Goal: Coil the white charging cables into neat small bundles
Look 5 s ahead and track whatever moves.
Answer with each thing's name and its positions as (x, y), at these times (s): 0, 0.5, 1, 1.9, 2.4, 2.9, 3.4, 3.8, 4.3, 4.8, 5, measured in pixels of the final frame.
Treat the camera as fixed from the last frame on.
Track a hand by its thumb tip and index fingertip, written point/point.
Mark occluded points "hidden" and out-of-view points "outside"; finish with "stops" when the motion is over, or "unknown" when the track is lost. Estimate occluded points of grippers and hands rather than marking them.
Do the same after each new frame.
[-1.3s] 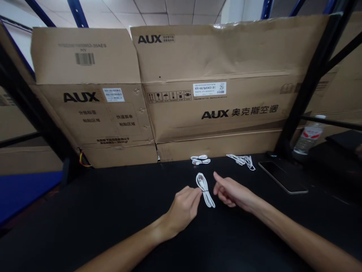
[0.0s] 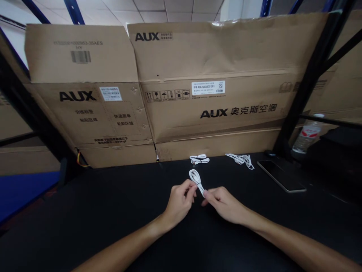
white charging cable: (198, 184) (207, 204) (205, 194) (203, 188) (204, 192) (206, 185) (207, 194) (198, 159) stops
white charging cable: (244, 161) (244, 161) (244, 161) (244, 161) (244, 161) (244, 161) (244, 161) (244, 161) (244, 161) (243, 163) (230, 168)
left hand: (196, 187)/(198, 194) (202, 199)/(205, 206) (195, 195)/(199, 196) (201, 196)/(205, 198) (204, 194)/(204, 203) (200, 196)/(202, 201) (203, 199)/(201, 194) (202, 169)/(199, 158) (199, 212)/(203, 189) (198, 212)/(202, 190) (198, 210)/(196, 185)
right hand: (203, 193)/(205, 211) (214, 181)/(198, 192) (204, 187)/(205, 191) (202, 206)/(204, 199) (207, 195)/(206, 196) (205, 191)/(209, 195) (207, 198)/(206, 201) (211, 193)/(207, 179) (212, 193)/(208, 176) (250, 169)/(249, 168) (235, 167)/(235, 169)

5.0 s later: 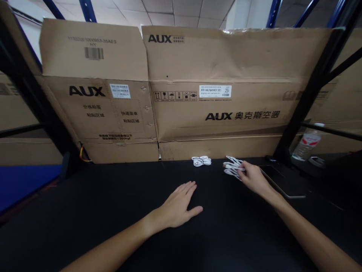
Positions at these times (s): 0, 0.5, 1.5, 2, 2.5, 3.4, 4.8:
white charging cable: (234, 170) (195, 189) (203, 179) (203, 187) (210, 179) (207, 193) (211, 186)
left hand: (201, 210)/(199, 186) (195, 201)/(195, 177) (195, 197)/(195, 176) (195, 190)/(196, 192) (190, 189)/(194, 187) (190, 182)/(186, 183) (182, 185)/(187, 185)
right hand: (238, 170)/(238, 172) (212, 202)/(209, 179) (214, 196)/(208, 178) (220, 177)/(217, 181) (247, 156)/(245, 156) (223, 173)/(220, 174) (240, 159)/(241, 165)

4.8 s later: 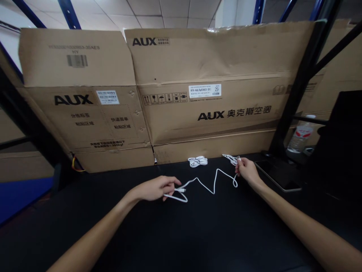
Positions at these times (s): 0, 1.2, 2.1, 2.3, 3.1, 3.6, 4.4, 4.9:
white charging cable: (206, 187) (212, 200) (198, 194) (193, 193) (206, 177) (203, 170) (194, 175) (194, 178)
left hand: (176, 188)/(182, 188) (188, 187)/(189, 193) (176, 175)/(177, 183) (173, 173)/(174, 181) (182, 184)/(180, 191) (169, 168)/(174, 175) (187, 185)/(183, 185) (192, 192)/(191, 196)
right hand: (234, 157)/(236, 163) (212, 178)/(211, 180) (215, 186)/(218, 191) (213, 190)/(212, 195) (249, 149)/(246, 163) (231, 158)/(237, 165) (220, 183)/(220, 183) (224, 180)/(221, 180)

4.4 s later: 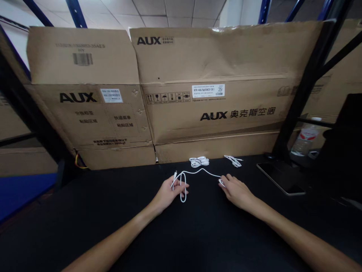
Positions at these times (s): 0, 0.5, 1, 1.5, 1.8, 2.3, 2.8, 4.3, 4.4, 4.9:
white charging cable: (195, 175) (195, 178) (215, 201) (222, 199) (210, 210) (204, 183) (205, 192) (228, 179) (226, 177) (226, 196)
left hand: (188, 185)/(184, 185) (193, 192)/(192, 196) (198, 223)/(205, 231) (198, 215)/(200, 217) (189, 192)/(193, 193) (200, 197)/(197, 199) (200, 190)/(200, 195) (208, 206)/(205, 216) (210, 209)/(208, 212) (218, 219)/(217, 203)
right hand: (221, 184)/(222, 184) (225, 182)/(222, 182) (220, 166)/(220, 174) (214, 187)/(213, 185) (213, 201)/(214, 212) (219, 186)/(218, 191) (208, 183)/(212, 188) (225, 165)/(217, 163) (226, 165)/(217, 164) (223, 177)/(218, 191)

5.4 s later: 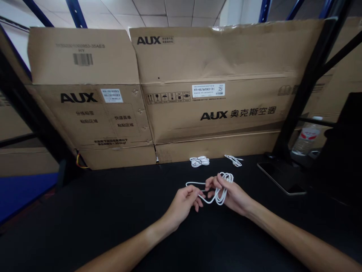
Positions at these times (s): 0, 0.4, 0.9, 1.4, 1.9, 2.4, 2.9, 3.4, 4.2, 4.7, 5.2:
white charging cable: (220, 190) (217, 208) (212, 206) (210, 193) (212, 195) (214, 186) (207, 193) (219, 185) (213, 186) (215, 184) (220, 180)
left hand: (202, 188)/(204, 196) (193, 183)/(189, 177) (202, 193)/(204, 198) (183, 170)/(185, 173) (216, 214)/(220, 214) (213, 209)/(212, 210) (209, 220)/(213, 220) (168, 173)/(171, 170) (197, 200)/(202, 200) (210, 243)/(213, 247) (197, 215)/(207, 212)
right hand: (218, 174)/(221, 190) (207, 212)/(213, 239) (203, 219)/(212, 244) (207, 189)/(210, 205) (205, 186)/(204, 198) (213, 179)/(214, 183) (200, 198)/(205, 194) (213, 178)/(213, 184) (210, 199)/(204, 187) (209, 192)/(204, 184) (214, 184)/(210, 179)

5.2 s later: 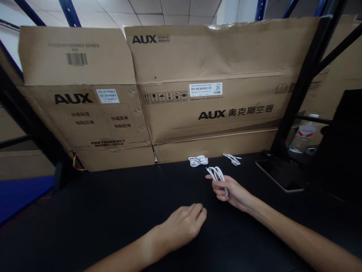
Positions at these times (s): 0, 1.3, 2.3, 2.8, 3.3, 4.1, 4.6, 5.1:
white charging cable: (218, 179) (198, 190) (204, 199) (202, 200) (197, 193) (196, 188) (197, 188) (203, 193)
black twist tie: hidden (207, 191) (211, 203) (210, 202) (204, 196) stops
left hand: (196, 215)/(206, 211) (201, 202)/(208, 202) (211, 212)/(208, 184) (208, 203)/(205, 201) (204, 195)/(200, 212) (203, 196)/(205, 208) (202, 195)/(203, 206) (201, 197)/(205, 201)
right hand: (213, 183)/(208, 178) (204, 199)/(192, 189) (206, 192)/(200, 196) (205, 191)/(200, 193) (205, 201)/(198, 191) (202, 193)/(202, 203) (201, 192)/(201, 201) (207, 187)/(207, 195)

